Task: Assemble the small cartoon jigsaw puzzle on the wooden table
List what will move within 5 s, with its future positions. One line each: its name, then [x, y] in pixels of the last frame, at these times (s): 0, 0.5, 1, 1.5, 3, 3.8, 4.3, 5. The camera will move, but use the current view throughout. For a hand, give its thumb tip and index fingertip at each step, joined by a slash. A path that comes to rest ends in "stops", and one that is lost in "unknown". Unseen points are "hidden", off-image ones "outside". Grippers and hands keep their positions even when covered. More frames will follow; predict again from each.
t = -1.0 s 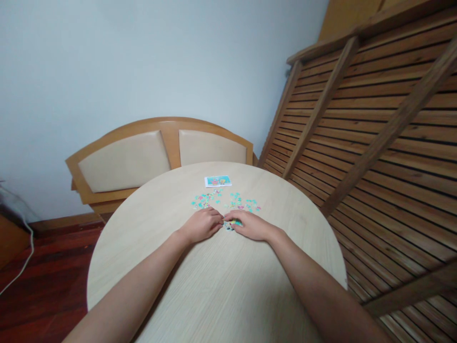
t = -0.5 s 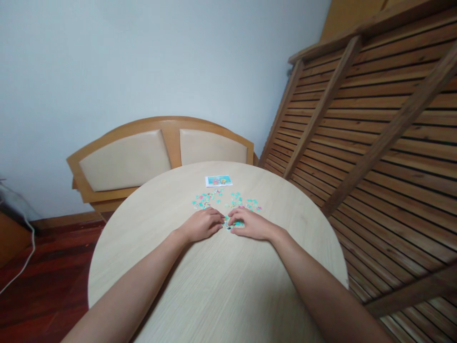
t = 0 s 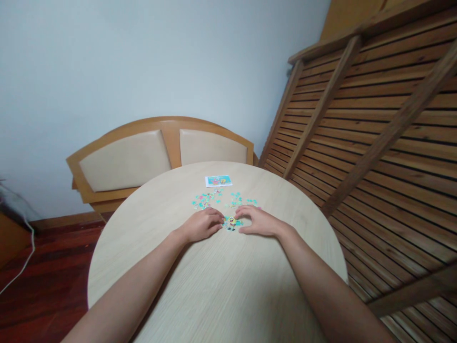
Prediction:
pale multicolored puzzle piece: hidden hidden [210, 213] [210, 213] [218, 209] [216, 214] [220, 216] [227, 211]
left hand: [222, 226]/[225, 225] [222, 226]/[225, 225] [201, 209]/[203, 208] [195, 207]/[195, 203] [216, 217]/[221, 207] [213, 219]/[218, 214] [221, 215]/[222, 219] [231, 213]/[228, 214]
right hand: [239, 232]/[234, 221] [240, 231]/[236, 223] [252, 211]/[249, 206] [250, 212]/[246, 205] [249, 212]/[245, 208] [232, 226]/[227, 219] [231, 223]/[227, 213] [229, 222]/[225, 211]

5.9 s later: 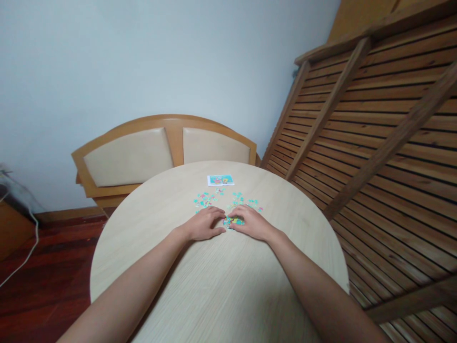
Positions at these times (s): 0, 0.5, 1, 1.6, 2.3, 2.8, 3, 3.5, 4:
turquoise puzzle piece: hidden hidden hidden hidden hidden hidden [206, 212] [208, 213] [213, 219]
left hand: [225, 231]/[228, 220] [225, 231]/[228, 219] [224, 231]/[228, 220] [224, 231]/[228, 220] [225, 231]/[228, 220] [217, 216]/[218, 209] [201, 206]/[202, 203] [208, 214]/[208, 212] [210, 214]/[211, 213]
right hand: [230, 225]/[227, 218] [229, 226]/[227, 221] [233, 220]/[229, 222] [232, 224]/[228, 225] [233, 225]/[230, 227] [234, 225]/[230, 228] [234, 225]/[231, 227] [234, 225]/[231, 227] [237, 219]/[233, 220]

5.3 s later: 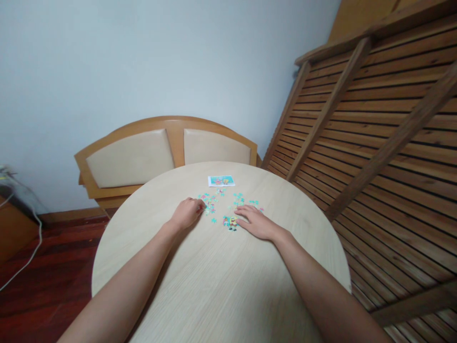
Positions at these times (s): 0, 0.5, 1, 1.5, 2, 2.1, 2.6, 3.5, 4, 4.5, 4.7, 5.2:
small light-colored puzzle piece: [205, 207] [208, 210] [222, 218] [227, 223] [227, 225] [227, 226] [228, 226] [227, 227] [227, 227] hidden hidden hidden
left hand: [200, 210]/[204, 211] [206, 211]/[210, 213] [222, 216]/[222, 219] [224, 224]/[226, 226] [224, 224]/[227, 225] [224, 223]/[227, 225] [225, 227]/[225, 226] [199, 204]/[200, 203] [208, 211]/[211, 212] [202, 213]/[207, 213] [202, 213]/[207, 213] [206, 212]/[211, 212]
right hand: [235, 221]/[233, 214] [233, 228]/[229, 217] [233, 226]/[228, 217] [233, 231]/[227, 222] [233, 231]/[227, 222] [233, 231]/[227, 222] [233, 231]/[228, 223] [233, 227]/[229, 221] [232, 228]/[229, 222] [233, 231]/[230, 225] stops

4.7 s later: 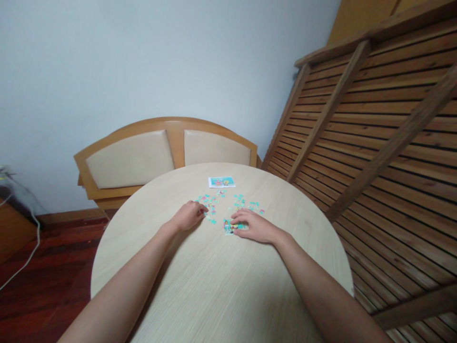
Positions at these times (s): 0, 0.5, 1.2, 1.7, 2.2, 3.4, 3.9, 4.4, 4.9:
partly assembled cartoon puzzle section: [234, 226] [234, 228] [234, 228] [235, 231] [236, 231] [236, 233] [235, 238] stops
turquoise and white puzzle piece: [206, 212] [211, 214] [229, 217] [231, 221] [235, 218] hidden hidden hidden hidden
patterned puzzle piece: hidden [221, 193] [221, 193] [221, 193] [221, 193] [226, 207] [222, 219] [222, 222] [223, 224]
left hand: [203, 215]/[208, 214] [207, 213]/[211, 214] [229, 215]/[226, 218] [228, 233]/[226, 223] [222, 211]/[221, 203] [223, 213]/[224, 212] [217, 222]/[224, 219] [218, 223]/[225, 221] [221, 223]/[225, 223]
right hand: [234, 234]/[230, 227] [234, 235]/[231, 228] [229, 221]/[226, 215] [234, 221]/[226, 218] [238, 217]/[232, 215] [232, 222]/[228, 215] [229, 226]/[226, 219] stops

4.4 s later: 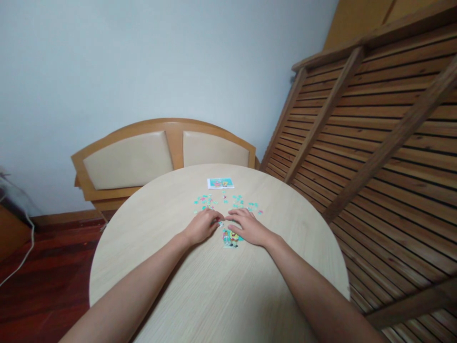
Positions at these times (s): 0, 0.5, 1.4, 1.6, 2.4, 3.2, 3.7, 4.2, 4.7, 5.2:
left hand: [218, 224]/[224, 221] [220, 224]/[224, 223] [224, 225]/[227, 228] [224, 226]/[227, 228] [225, 227]/[224, 225] [212, 218]/[214, 216] [225, 231]/[222, 218] stops
right hand: [228, 227]/[225, 220] [228, 227]/[225, 220] [228, 227]/[225, 220] [228, 227]/[225, 220] [231, 223]/[227, 219] [238, 220]/[233, 217] [233, 200]/[230, 201] [226, 197]/[226, 196] [227, 200]/[225, 197] [226, 199]/[223, 195]

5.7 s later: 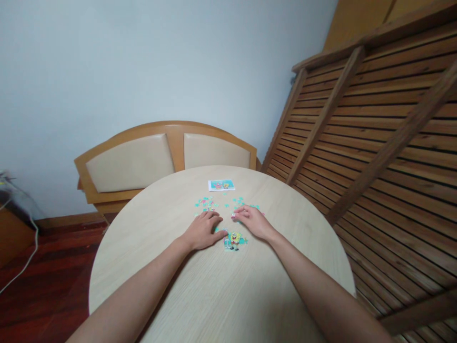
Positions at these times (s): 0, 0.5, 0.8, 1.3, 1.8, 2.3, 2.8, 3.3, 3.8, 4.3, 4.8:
pink puzzle piece: [233, 216] [227, 221] [226, 223] [221, 231] [222, 234] [222, 235] [223, 234] [225, 236] hidden hidden hidden
blue-green puzzle piece: hidden hidden hidden hidden hidden hidden [241, 222] [238, 221] [233, 226] stops
left hand: [226, 233]/[223, 222] [224, 221]/[225, 224] [224, 223]/[224, 224] [219, 230]/[221, 232] [220, 232]/[223, 235] [225, 236]/[224, 236] [224, 234]/[224, 234] [227, 243]/[229, 236] [230, 247]/[235, 238] stops
right hand: [232, 215]/[233, 213] [228, 219]/[228, 218] [227, 222]/[226, 222] [227, 241]/[225, 229] [228, 242]/[225, 230] [239, 227]/[236, 222] [242, 224]/[240, 222] [238, 221]/[237, 220] [234, 224]/[233, 224] stops

